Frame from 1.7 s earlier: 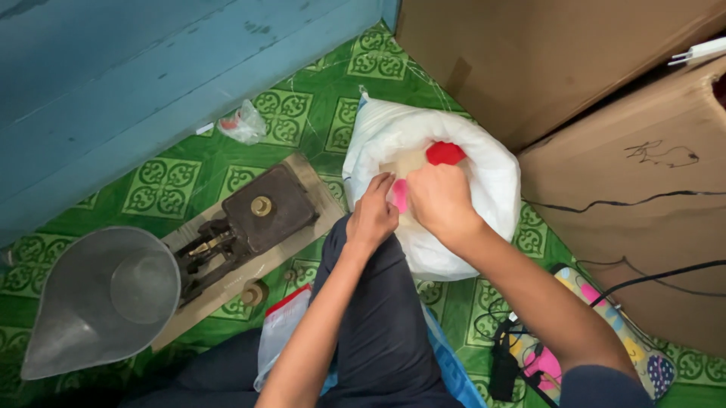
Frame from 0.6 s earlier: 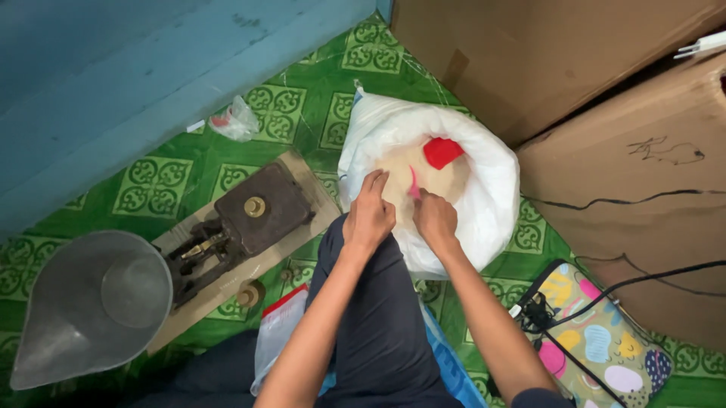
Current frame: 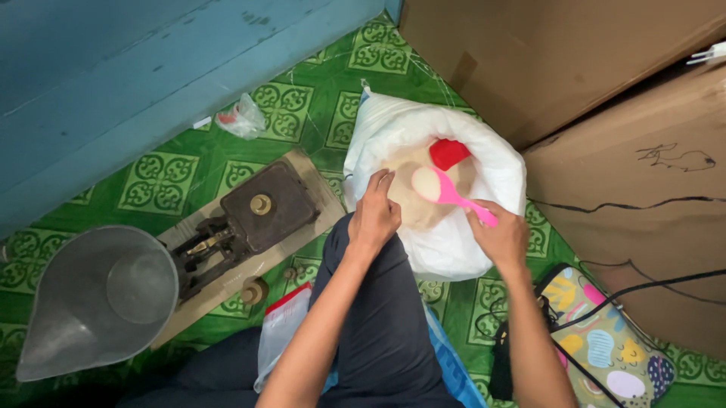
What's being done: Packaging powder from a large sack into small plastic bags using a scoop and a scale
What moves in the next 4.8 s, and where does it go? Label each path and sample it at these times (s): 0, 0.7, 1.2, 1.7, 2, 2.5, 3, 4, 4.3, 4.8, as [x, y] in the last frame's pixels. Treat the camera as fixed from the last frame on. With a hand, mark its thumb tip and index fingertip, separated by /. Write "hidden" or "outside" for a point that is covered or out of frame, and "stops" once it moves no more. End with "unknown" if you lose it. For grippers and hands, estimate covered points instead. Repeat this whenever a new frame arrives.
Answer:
pink plastic spoon: [451, 196] [441, 198] [422, 189] [420, 191] [458, 187] [422, 204] [437, 210] [435, 196] [421, 190] [411, 192]
right hand: [470, 210]/[473, 202] [461, 203]/[465, 193] [431, 190]/[441, 179] [432, 184]/[446, 177] [476, 187]/[484, 185] [426, 217]/[431, 213] [444, 229]/[450, 221] [453, 204]/[456, 193] [433, 190]/[438, 182] [428, 172]/[439, 171]

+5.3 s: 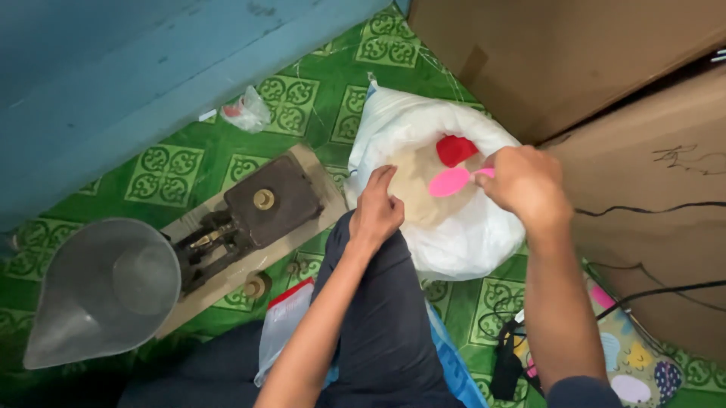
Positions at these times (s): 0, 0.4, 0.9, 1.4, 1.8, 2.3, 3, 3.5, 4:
pink plastic spoon: [462, 179] [445, 198] [430, 215] stops
small clear plastic bag of powder: [397, 188] [389, 188] [351, 174] [214, 225] [1, 330] [19, 351] [107, 289] [108, 292] [76, 314]
left hand: [393, 200]/[396, 169] [385, 200]/[387, 165] [335, 189]/[333, 146] [185, 245]/[191, 206] outside outside [99, 304]/[103, 271] [85, 312]/[87, 278] [64, 348]/[64, 325]
right hand: [483, 177]/[487, 172] [422, 208]/[433, 200] [380, 148]/[386, 144] [233, 178]/[246, 173] outside [20, 330]/[22, 309] [102, 291]/[115, 262] [111, 264]/[115, 258] [104, 287]/[98, 266]

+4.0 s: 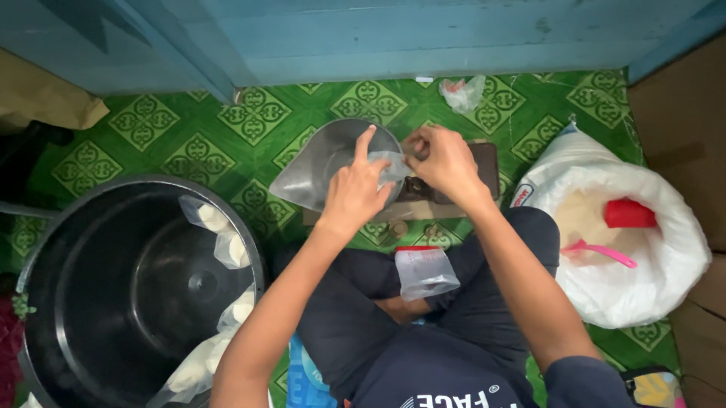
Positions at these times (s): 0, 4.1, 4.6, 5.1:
pink plastic spoon: [599, 249] [629, 247] [633, 248] [681, 223]
right hand: [410, 161]/[409, 145] [629, 268]/[633, 262] [636, 271]/[640, 266] [703, 249]/[707, 238]

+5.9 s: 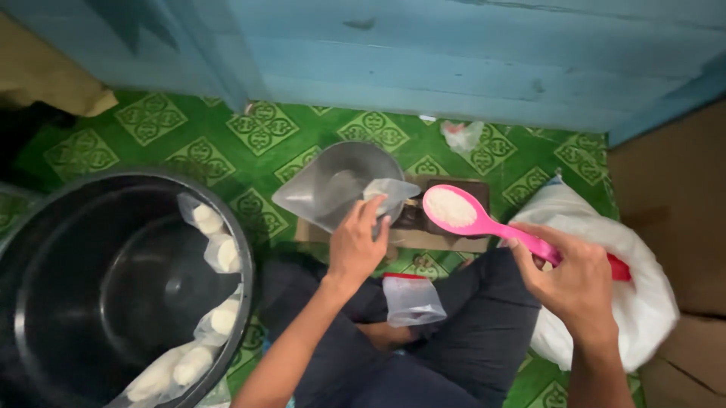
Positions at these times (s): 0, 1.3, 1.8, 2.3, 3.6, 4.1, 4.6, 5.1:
pink plastic spoon: [485, 226] [422, 191] [415, 184] [403, 187] [620, 310] [566, 281] [604, 300] [585, 295]
left hand: [384, 220]/[386, 198] [385, 217]/[388, 211] [385, 215]/[392, 207] [387, 215]/[393, 205] [413, 290]/[399, 307] [443, 306]/[431, 321] [486, 342]/[477, 347] [607, 312]/[599, 307]
right hand: [514, 240]/[517, 225] [446, 196]/[445, 190] [432, 186]/[436, 184] [431, 204]/[427, 201] [617, 335]/[621, 324] [557, 290]/[554, 287] [597, 331]/[600, 315] [583, 325]/[586, 310]

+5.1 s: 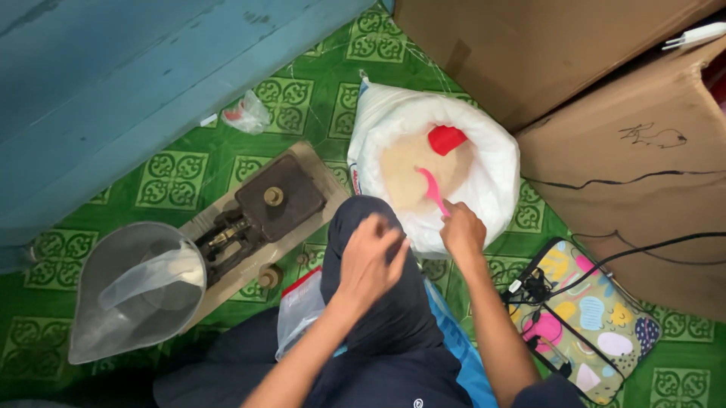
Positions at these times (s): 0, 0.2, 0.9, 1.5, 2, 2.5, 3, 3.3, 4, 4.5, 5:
pink plastic spoon: [433, 192] [447, 196] [431, 191] [422, 179] [430, 190] [433, 186] [437, 190] [439, 185] [298, 232] [186, 306] [135, 317]
left hand: [406, 241]/[398, 242] [422, 190]/[409, 195] [398, 207]/[394, 197] [384, 215]/[389, 202] [383, 215]/[389, 203] [383, 214]/[388, 203] [383, 216]/[389, 205] [382, 232]/[381, 205] [190, 349]/[191, 336] [125, 326]/[122, 313] [130, 331]/[127, 326]
right hand: [446, 220]/[443, 203] [458, 225]/[455, 209] [439, 214]/[439, 200] [428, 200]/[427, 186] [445, 206]/[444, 200] [445, 204]/[446, 197] [449, 209]/[452, 198] [451, 207]/[458, 192] [324, 245]/[321, 219] [210, 318]/[205, 286] [140, 325]/[164, 289]

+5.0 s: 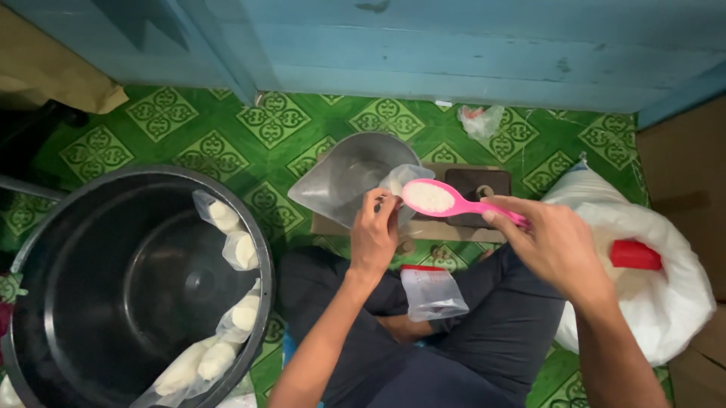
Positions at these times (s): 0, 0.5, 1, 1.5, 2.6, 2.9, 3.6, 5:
pink plastic spoon: [463, 205] [444, 181] [441, 171] [431, 174] [493, 177] [611, 211] [613, 297] [601, 297]
left hand: [393, 208]/[398, 204] [391, 206]/[397, 201] [385, 207]/[401, 194] [396, 200]/[404, 197] [381, 197]/[383, 178] [396, 224]/[395, 207] [443, 241]/[439, 232] [359, 303]/[358, 293]
right hand: [486, 215]/[489, 202] [466, 186]/[473, 176] [466, 171]/[472, 167] [447, 179]/[452, 172] [505, 200]/[502, 183] [604, 241]/[618, 220] [607, 308]/[607, 302] [410, 174]/[409, 158]

